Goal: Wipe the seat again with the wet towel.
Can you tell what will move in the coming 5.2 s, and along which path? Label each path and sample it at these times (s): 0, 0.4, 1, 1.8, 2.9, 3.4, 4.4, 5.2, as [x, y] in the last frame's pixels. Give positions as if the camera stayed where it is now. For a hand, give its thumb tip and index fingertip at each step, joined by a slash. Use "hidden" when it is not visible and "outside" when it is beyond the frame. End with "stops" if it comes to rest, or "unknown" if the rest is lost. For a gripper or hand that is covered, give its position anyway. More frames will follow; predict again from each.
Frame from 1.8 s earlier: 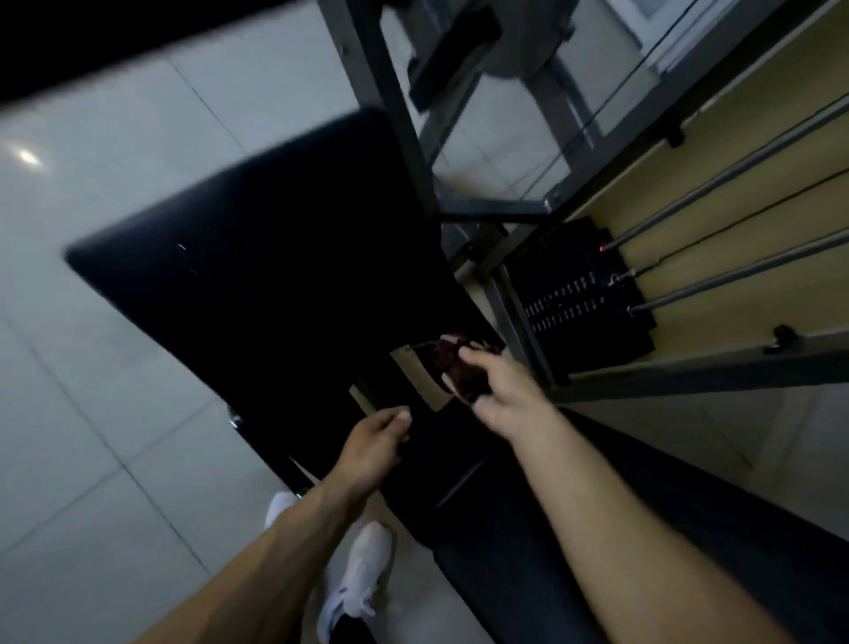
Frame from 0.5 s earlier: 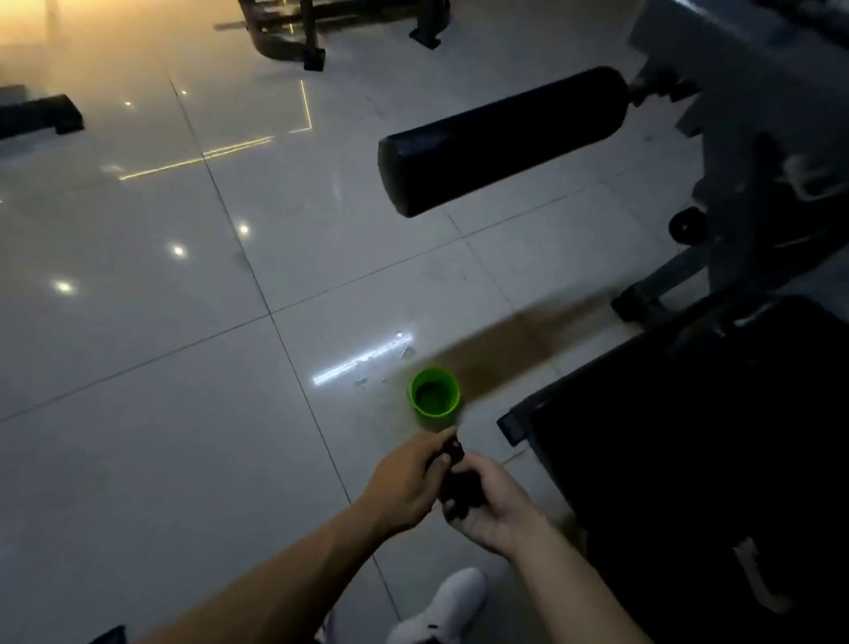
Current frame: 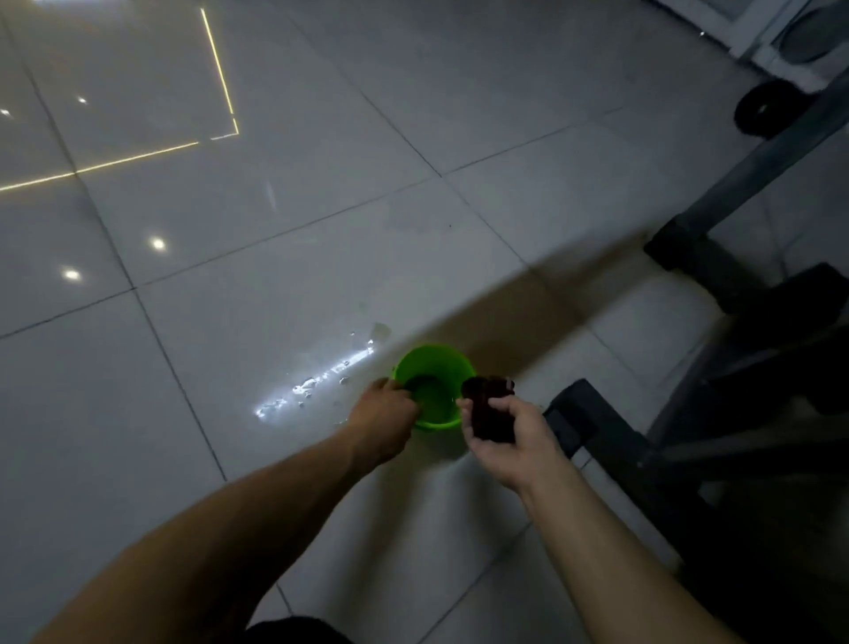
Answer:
dark red towel: [490, 408] [458, 429] [430, 413] [417, 398] [507, 316] hidden hidden hidden
green plastic bowl: [434, 386] [413, 416] [410, 440] [410, 440] [410, 440] [410, 440] [410, 440] hidden
left hand: [400, 435]/[406, 418] [380, 454]/[380, 452] [434, 390]/[421, 406] [416, 375]/[408, 404] [495, 224]/[527, 229] unknown
right hand: [483, 402]/[478, 398] [458, 428]/[434, 430] [442, 387]/[418, 420] [426, 355]/[434, 397] [515, 271]/[478, 297] unknown

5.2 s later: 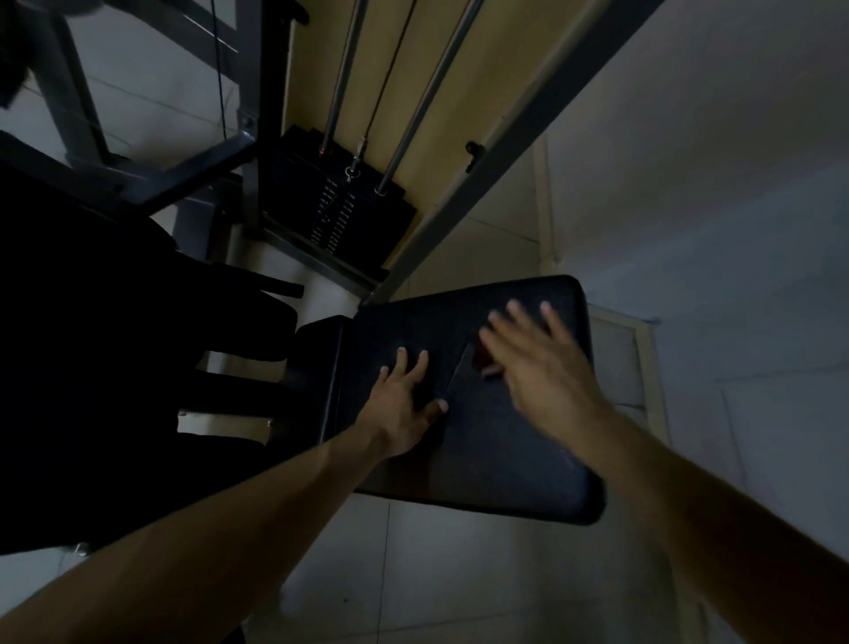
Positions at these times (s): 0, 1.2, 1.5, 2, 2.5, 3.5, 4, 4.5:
dark red towel: [487, 356] hidden hidden hidden [480, 297] [436, 300] [489, 406] [461, 463]
left hand: [445, 401]/[422, 348] [399, 424]/[343, 363] [392, 426]/[345, 362] [384, 411]/[336, 347] [417, 405]/[364, 340] [391, 417]/[350, 355] [420, 413]/[372, 359] [415, 426]/[370, 375]
right hand: [521, 374]/[498, 327] [415, 416]/[391, 378] [383, 394]/[356, 348] [362, 355]/[344, 333] [508, 328]/[491, 288] [449, 341]/[433, 298] [522, 442]/[500, 396] [494, 502]/[467, 465]

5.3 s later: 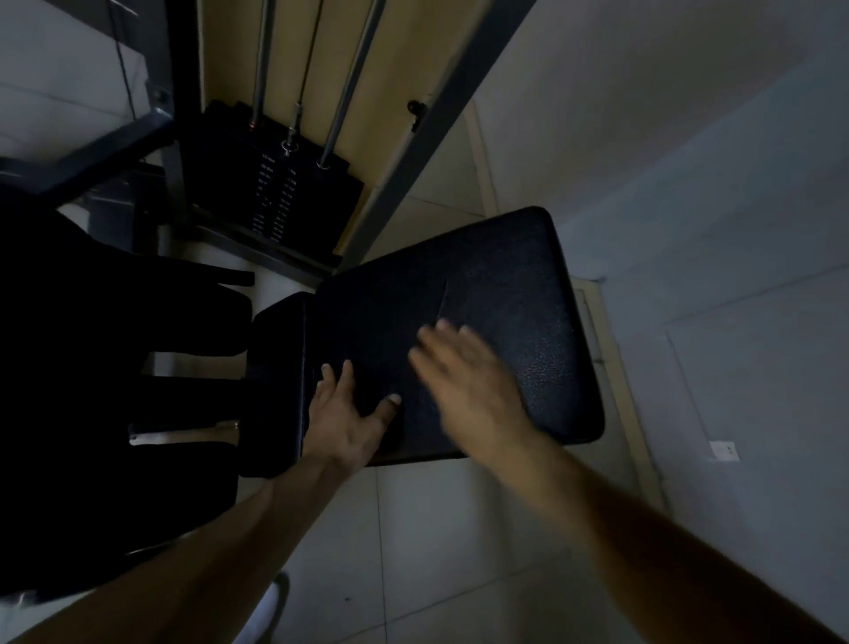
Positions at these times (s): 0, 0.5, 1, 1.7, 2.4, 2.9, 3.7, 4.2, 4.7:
dark red towel: [406, 426] [376, 437] [343, 432] [371, 262] [345, 386] [324, 484] [278, 300] hidden hidden
left hand: [393, 393]/[343, 357] [369, 414]/[339, 375] [318, 439]/[326, 395] [312, 378]/[306, 337] unknown
right hand: [449, 376]/[428, 350] [418, 459]/[392, 435] [386, 454]/[357, 440] [400, 297]/[379, 263] unknown

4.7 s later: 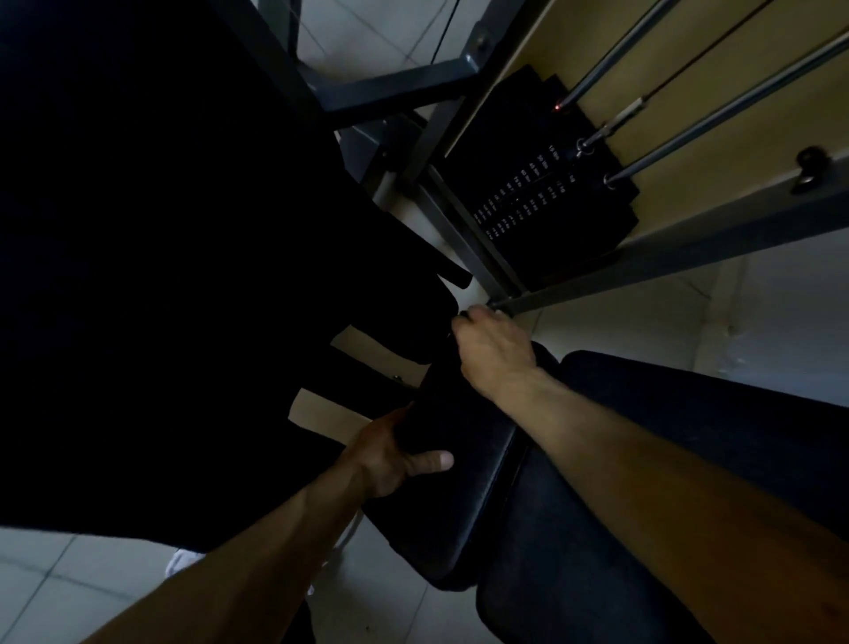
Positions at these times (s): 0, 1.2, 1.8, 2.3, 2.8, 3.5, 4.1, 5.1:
dark red towel: hidden hidden [400, 542] [360, 525] outside outside outside [798, 390]
left hand: [452, 455]/[431, 402] [426, 545]/[404, 485] [374, 566]/[366, 506] [305, 571]/[326, 515] outside outside outside [481, 394]/[463, 364]
right hand: [476, 355]/[464, 330] [494, 394]/[471, 361] [425, 557]/[391, 523] [376, 554]/[362, 525] outside outside outside [467, 333]/[466, 319]

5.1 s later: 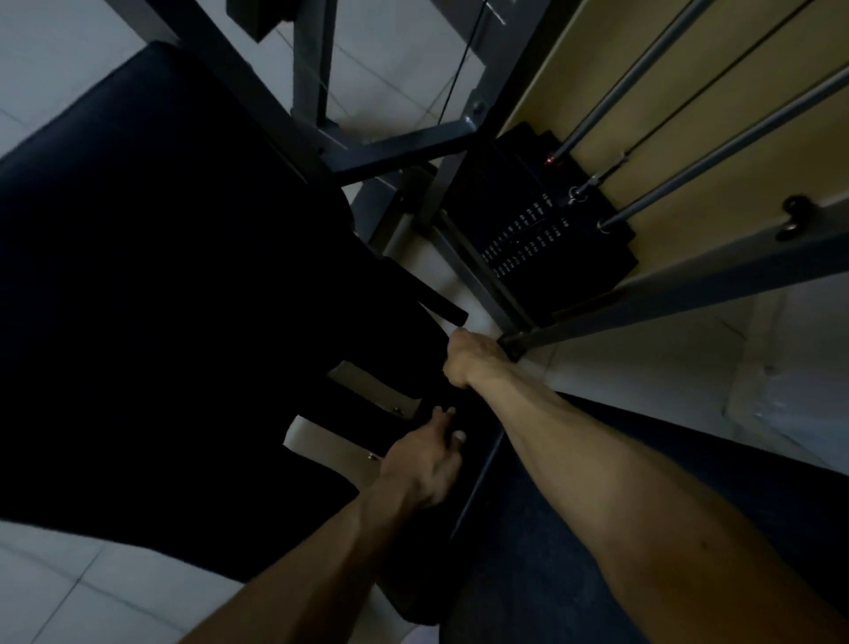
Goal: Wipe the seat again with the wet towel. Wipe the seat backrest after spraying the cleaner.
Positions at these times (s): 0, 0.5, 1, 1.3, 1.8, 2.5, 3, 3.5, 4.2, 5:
dark red towel: [678, 437] [478, 389] hidden hidden hidden outside outside [94, 255] outside outside
clear spray bottle with red and white nozzle: hidden hidden hidden hidden hidden [218, 393] [195, 293] [298, 385] [187, 397] [176, 528]
left hand: [461, 429]/[450, 399] [431, 361]/[502, 380] unknown
right hand: [456, 369]/[458, 355] [476, 355]/[493, 314] unknown

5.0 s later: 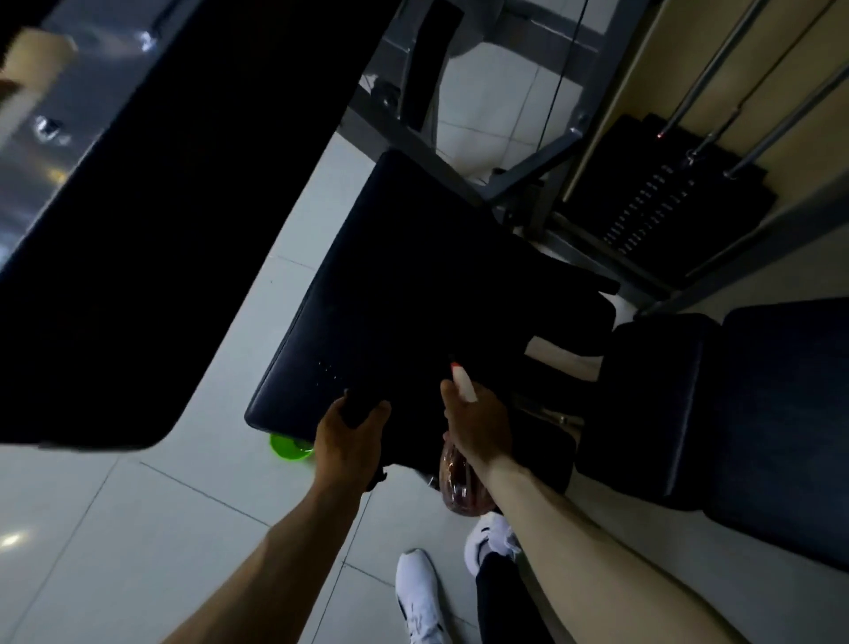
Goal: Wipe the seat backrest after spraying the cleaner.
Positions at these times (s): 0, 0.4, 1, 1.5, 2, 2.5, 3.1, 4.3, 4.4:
dark red towel: [362, 422] [273, 484] [312, 518] [377, 556] [488, 576] [433, 603] outside [473, 257] [462, 249]
clear spray bottle with red and white nozzle: [464, 461] [357, 510] [402, 545] [498, 572] [576, 580] [628, 598] outside outside outside
left hand: [383, 398]/[374, 397] [275, 456]/[271, 450] [306, 486]/[309, 491] [368, 518]/[366, 516] [492, 537]/[483, 536] [492, 604]/[478, 588] outside [454, 255]/[432, 249] [435, 263]/[401, 240]
right hand: [443, 377]/[443, 392] [308, 438]/[317, 442] [344, 501]/[353, 495] [466, 517]/[468, 493] [576, 519]/[571, 494] outside unknown

